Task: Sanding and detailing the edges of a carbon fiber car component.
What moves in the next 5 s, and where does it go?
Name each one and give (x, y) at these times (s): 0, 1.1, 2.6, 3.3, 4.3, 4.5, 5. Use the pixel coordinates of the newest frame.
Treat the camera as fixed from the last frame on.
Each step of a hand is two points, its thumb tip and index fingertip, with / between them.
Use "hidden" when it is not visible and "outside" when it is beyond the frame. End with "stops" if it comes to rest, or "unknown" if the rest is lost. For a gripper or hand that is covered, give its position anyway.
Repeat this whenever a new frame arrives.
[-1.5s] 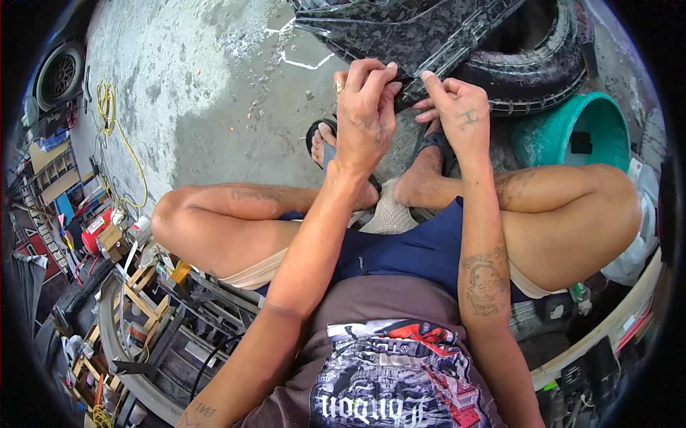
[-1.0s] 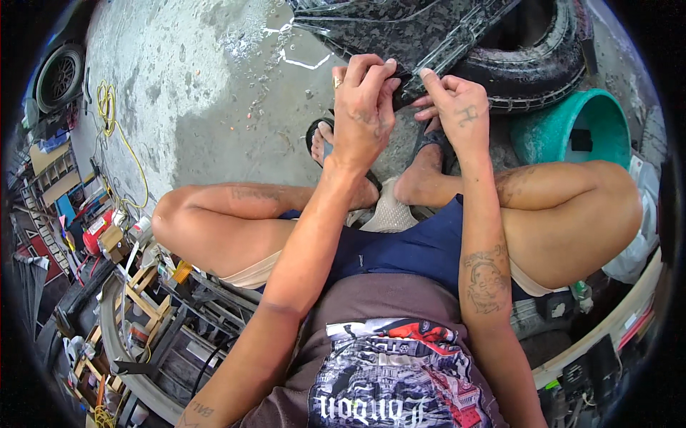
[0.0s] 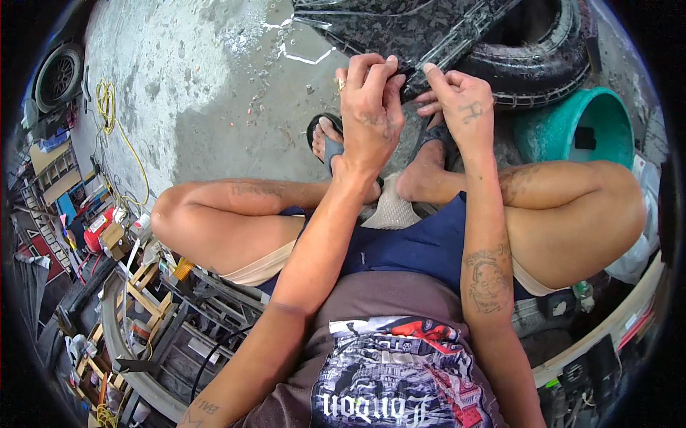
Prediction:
black sandpaper piece: (402, 70) (393, 61) (402, 68) (400, 68) (396, 60) stops
left hand: (395, 83)/(398, 68) (389, 70)/(391, 56) (390, 71)/(395, 58) (392, 79)/(400, 62) (388, 68)/(392, 55) stops

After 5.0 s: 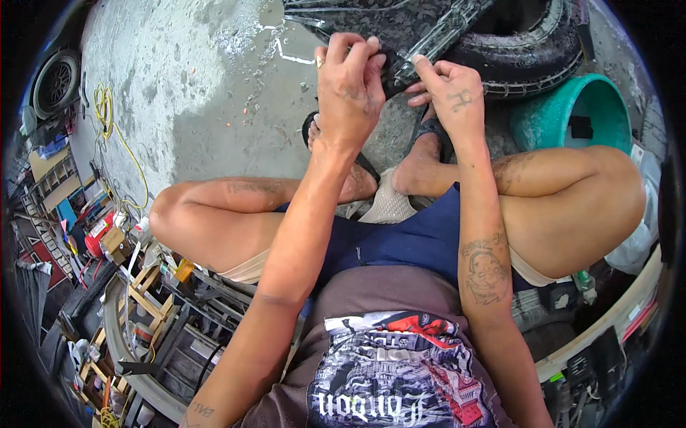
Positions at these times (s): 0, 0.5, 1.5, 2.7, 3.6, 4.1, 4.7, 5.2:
black sandpaper piece: (383, 51) (390, 60) (391, 61) (392, 61) (391, 56) (389, 50) (367, 55) (396, 44)
forged carbon fiber car panel: (396, 14) (398, 12) (407, 6) stops
left hand: (381, 63)/(386, 52) (384, 71)/(386, 54) (382, 66)/(385, 52) (383, 69)/(387, 55) (383, 64)/(384, 50) (388, 62)/(382, 48) (380, 53)/(372, 41) (389, 59)/(386, 46)

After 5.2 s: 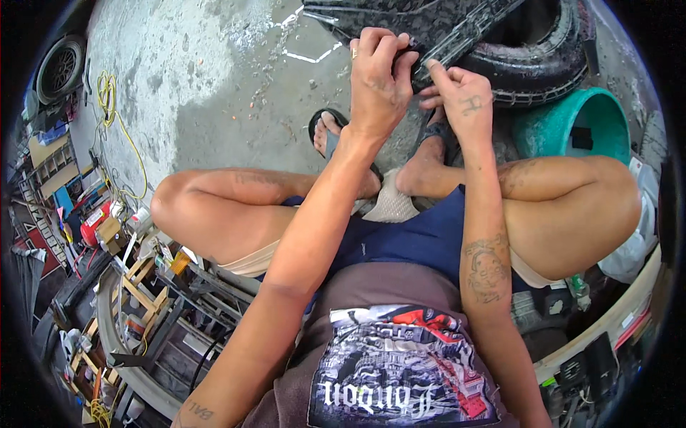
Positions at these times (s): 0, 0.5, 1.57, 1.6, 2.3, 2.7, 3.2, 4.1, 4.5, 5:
black sandpaper piece: (411, 48) (389, 60) (398, 62) (400, 58) (345, 89) (352, 92) (617, 78) (525, 35) (490, 27) (451, 28)
forged carbon fiber car panel: (418, 15) (417, 10) (419, 6) (419, 5) (452, 7) outside stops
left hand: (403, 62)/(401, 49) (394, 60)/(385, 48) (405, 62)/(399, 51) (405, 58)/(399, 48) (360, 85)/(346, 73) (374, 89)/(361, 71) (509, 70)/(505, 31) (582, 59)/(571, 46) (492, 23)/(479, 10) (448, 15)/(440, 11)
right hand: (426, 60)/(427, 85) (427, 62)/(426, 83) (427, 60)/(428, 83) (428, 60)/(427, 83) (465, 73)/(460, 95) (477, 78)/(481, 102) unknown

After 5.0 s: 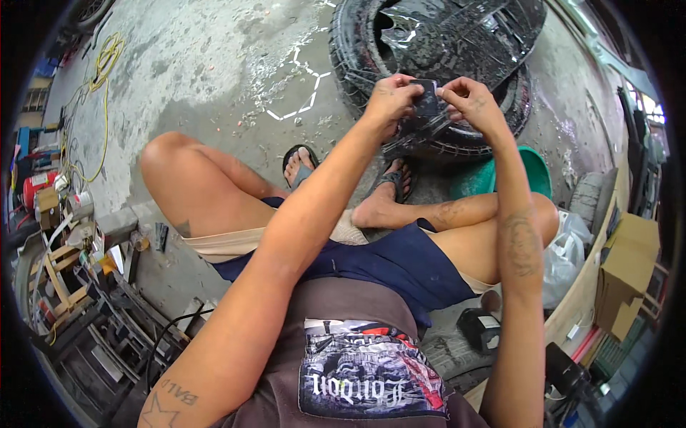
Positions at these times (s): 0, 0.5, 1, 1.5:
black sandpaper piece: (424, 98) (391, 112) (380, 106) (398, 132)
forged carbon fiber car panel: (456, 45) (456, 45) (456, 45) (451, 63)
left hand: (425, 89)/(421, 86) (391, 103)/(387, 96) (383, 96)/(384, 97) (403, 130)/(400, 125)
right hand: (435, 93)/(440, 95) (405, 103)/(406, 96) (397, 92)/(393, 93) (453, 89)/(483, 85)

